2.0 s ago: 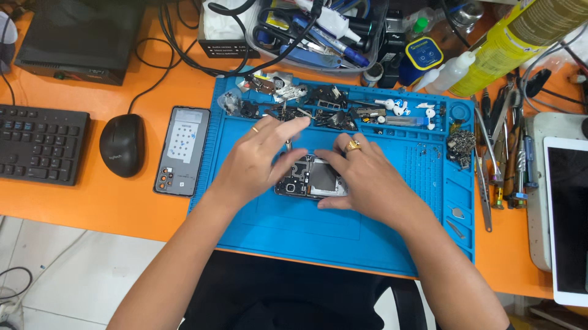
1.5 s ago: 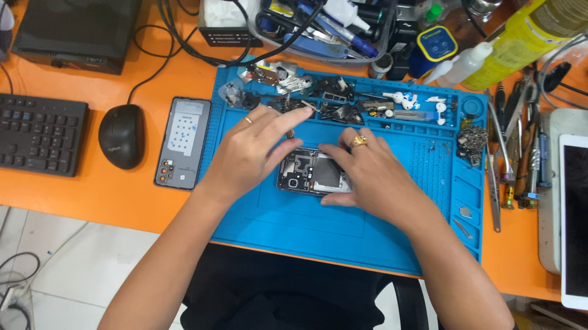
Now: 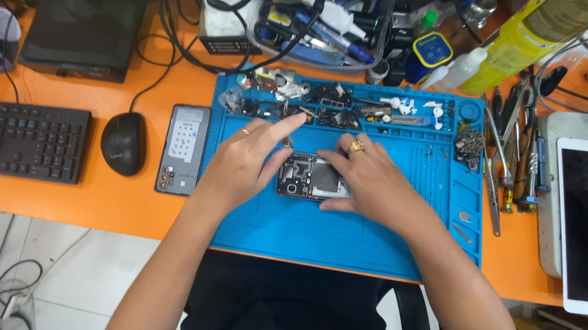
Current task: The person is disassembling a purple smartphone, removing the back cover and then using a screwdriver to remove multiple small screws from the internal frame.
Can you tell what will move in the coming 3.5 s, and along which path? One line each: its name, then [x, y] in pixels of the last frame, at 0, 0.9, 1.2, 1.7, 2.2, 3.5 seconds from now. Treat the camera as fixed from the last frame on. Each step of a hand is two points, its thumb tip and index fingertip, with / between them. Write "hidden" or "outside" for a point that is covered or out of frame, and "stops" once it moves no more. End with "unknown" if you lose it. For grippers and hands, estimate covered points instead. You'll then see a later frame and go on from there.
small precision screwdriver: [286, 138] [258, 125] [293, 144] [268, 120] [239, 114] [299, 145]
left hand: [288, 152]/[303, 122] [272, 137]/[267, 108] [290, 160]/[293, 151] [265, 138]/[266, 130] [242, 124]/[245, 123] [312, 148]/[311, 133]

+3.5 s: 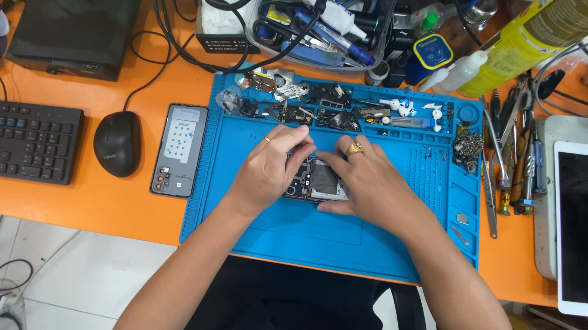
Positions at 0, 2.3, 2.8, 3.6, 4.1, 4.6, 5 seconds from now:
small precision screwdriver: [298, 146] hidden hidden hidden [320, 145] [301, 138] [327, 155]
left hand: [311, 148]/[310, 133] [313, 155]/[320, 130] [319, 159]/[320, 131] [305, 150]/[321, 135] [320, 159]/[328, 134] [293, 145]/[301, 148] [320, 160]/[320, 161]

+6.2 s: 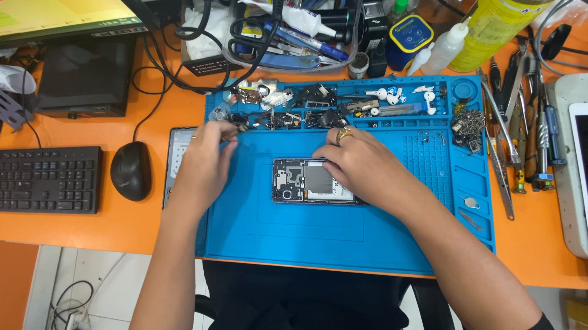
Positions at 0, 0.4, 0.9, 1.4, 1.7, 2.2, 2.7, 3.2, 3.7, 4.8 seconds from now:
small precision screwdriver: [234, 130] [219, 153] [255, 163] [261, 165] [267, 166] [263, 163] [262, 161] [258, 160] [257, 159] [241, 160]
left hand: [235, 147]/[237, 138] [237, 159]/[226, 136] [269, 167]/[246, 149] [273, 170]/[261, 150] [276, 174]/[269, 156] [272, 169]/[262, 152] [270, 170]/[264, 154] [266, 167]/[263, 154] [266, 166]/[263, 155] [256, 166]/[231, 136]
right hand: [326, 166]/[321, 162] [322, 175]/[320, 163] [320, 187]/[320, 162] stops

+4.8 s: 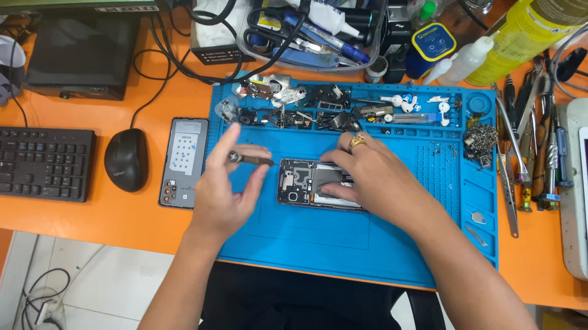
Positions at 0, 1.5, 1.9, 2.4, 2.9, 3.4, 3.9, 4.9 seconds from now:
small precision screwdriver: [252, 159] [279, 168] [294, 173] [286, 172] [283, 160] [290, 167] [277, 167] [219, 134]
left hand: [265, 167]/[245, 134] [285, 177]/[275, 152] [292, 180]/[299, 158] [295, 177]/[293, 158] [296, 170]/[296, 149] [289, 172]/[301, 157] [288, 178]/[286, 150] [232, 141]/[228, 133]

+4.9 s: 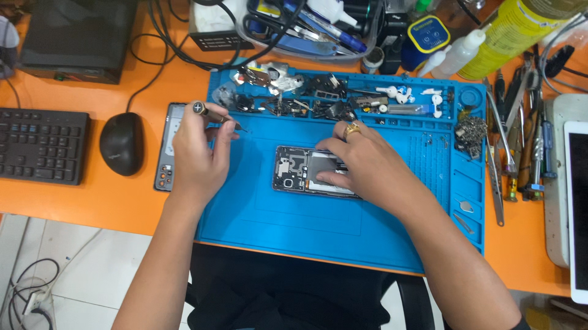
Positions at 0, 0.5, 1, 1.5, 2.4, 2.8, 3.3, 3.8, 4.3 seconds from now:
small precision screwdriver: [217, 116] [211, 110] [275, 160] [277, 159] [279, 159] [280, 159] [278, 162] [274, 159] [279, 158]
left hand: [230, 125]/[226, 116] [220, 117]/[219, 110] [280, 171]/[269, 144] [281, 171]/[275, 146] [285, 169]/[291, 150] [285, 171]/[286, 140] [284, 173]/[278, 146] [281, 174]/[284, 149] [286, 173]/[285, 145]

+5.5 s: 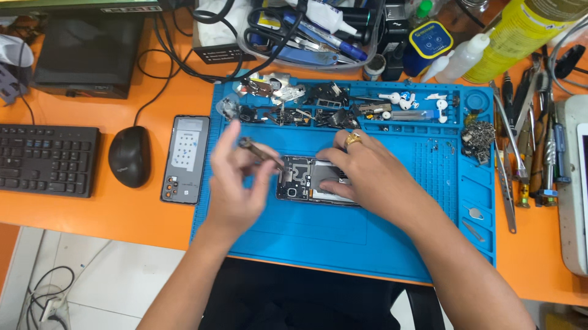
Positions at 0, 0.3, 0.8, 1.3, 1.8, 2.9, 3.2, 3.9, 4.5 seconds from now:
small precision screwdriver: [263, 155] [291, 166] [295, 168] hidden hidden hidden hidden hidden [219, 126]
left hand: [270, 163]/[250, 132] [296, 178]/[287, 154] [303, 180]/[297, 156] [302, 182]/[308, 167] [314, 184]/[315, 166] [303, 181]/[307, 164] [305, 184]/[309, 164] [305, 186]/[309, 163] [236, 134]/[230, 123]

